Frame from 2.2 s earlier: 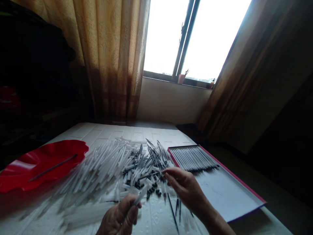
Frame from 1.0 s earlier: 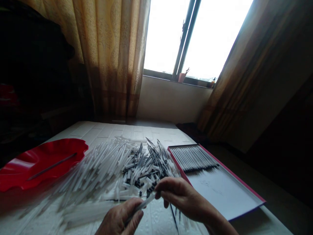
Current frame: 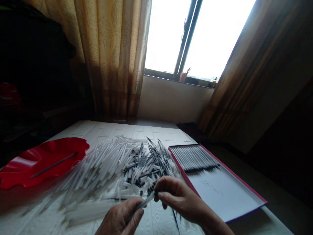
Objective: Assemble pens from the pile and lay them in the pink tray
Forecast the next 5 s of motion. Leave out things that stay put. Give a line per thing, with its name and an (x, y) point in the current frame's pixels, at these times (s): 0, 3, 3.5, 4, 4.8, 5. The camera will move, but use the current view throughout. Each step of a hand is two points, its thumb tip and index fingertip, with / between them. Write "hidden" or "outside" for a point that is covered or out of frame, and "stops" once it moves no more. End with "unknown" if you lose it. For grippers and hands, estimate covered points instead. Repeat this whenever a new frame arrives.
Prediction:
right hand: (155, 197)/(156, 195) (154, 194)/(162, 205) (156, 195)/(154, 198) (155, 192)/(159, 200) (155, 196)/(161, 207) (155, 196)/(161, 208)

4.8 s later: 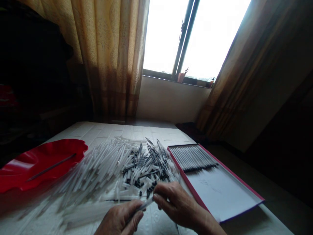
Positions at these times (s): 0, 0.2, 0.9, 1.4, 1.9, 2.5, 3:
translucent pen barrel: (142, 206) (143, 206) (145, 198) (132, 202) (137, 199) (138, 201) (139, 203)
translucent pen cap: hidden hidden hidden hidden hidden (157, 169) (159, 176)
left hand: (142, 212)/(146, 220) (142, 214)/(146, 218) (140, 201)/(139, 197) (136, 198)/(138, 210) (140, 202)/(140, 214) (142, 204)/(141, 216) (143, 205)/(141, 218)
right hand: (154, 196)/(160, 207) (154, 196)/(160, 208) (167, 198)/(166, 202) (152, 209)/(149, 215) (152, 183)/(150, 183) (160, 177)/(155, 167) (159, 173)/(160, 175)

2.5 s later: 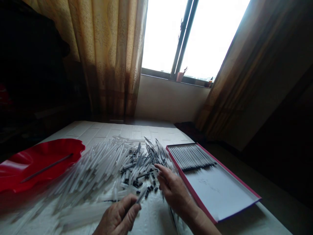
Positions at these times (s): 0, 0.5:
translucent pen cap: (156, 169) (158, 176)
right hand: (158, 177)/(153, 167) (157, 173)/(159, 175)

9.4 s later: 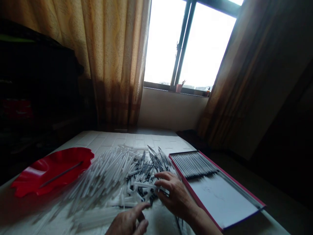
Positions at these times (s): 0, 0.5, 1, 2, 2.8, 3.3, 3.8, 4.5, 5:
translucent pen barrel: (145, 185) (136, 198) (141, 198) (149, 195) (151, 202) hidden hidden (148, 206) (150, 209)
pen ink refill: hidden hidden hidden (167, 179) (157, 192) hidden hidden hidden hidden
small black end plug: hidden hidden hidden hidden hidden (163, 199) (160, 186) (160, 193) (161, 194)
right hand: (158, 191)/(153, 189) (156, 194)/(150, 188) (172, 172)/(165, 167) (174, 167)/(173, 165) (162, 181)/(158, 181) (166, 202)/(163, 205) (162, 190)/(157, 187) (162, 196)/(156, 197) (160, 194)/(171, 209)

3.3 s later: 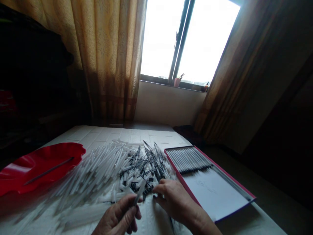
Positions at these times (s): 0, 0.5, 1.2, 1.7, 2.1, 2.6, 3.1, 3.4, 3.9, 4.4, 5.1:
small black end plug: (156, 194) (152, 182) (152, 190) (153, 191) (154, 191) (154, 192) (154, 193) hidden hidden hidden (159, 188)
right hand: (159, 197)/(155, 201) (154, 187)/(150, 183) (154, 192)/(148, 193) (152, 190)/(163, 205) (154, 193)/(151, 195) (151, 189)/(160, 206) (155, 193)/(155, 196) (152, 186)/(157, 200) (154, 191)/(156, 203) (156, 194)/(155, 197) (157, 188)/(159, 194)

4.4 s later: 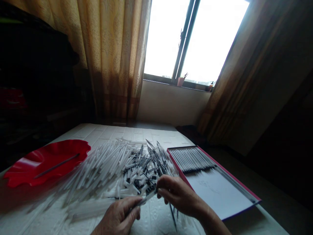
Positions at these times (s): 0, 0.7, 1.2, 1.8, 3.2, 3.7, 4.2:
translucent pen barrel: (143, 201) (141, 194) (132, 187) (138, 193) (140, 196) (143, 200) (141, 202)
pen ink refill: hidden (140, 195) (131, 187) (139, 192) (141, 195) (143, 200) (141, 202)
small black end plug: hidden (162, 186) (151, 198) hidden hidden hidden hidden
translucent pen cap: hidden hidden hidden hidden (158, 185) (155, 195) hidden
left hand: (138, 208)/(146, 205) (140, 202)/(142, 192) (132, 188)/(137, 188) (139, 197)/(139, 206) (139, 202)/(144, 199) (138, 206)/(141, 211) (135, 207)/(133, 219)
right hand: (159, 191)/(158, 195) (161, 186)/(162, 192) (151, 196)/(150, 202) (147, 190)/(144, 185) (158, 187)/(154, 187) (155, 195)/(155, 206) (151, 197)/(157, 206)

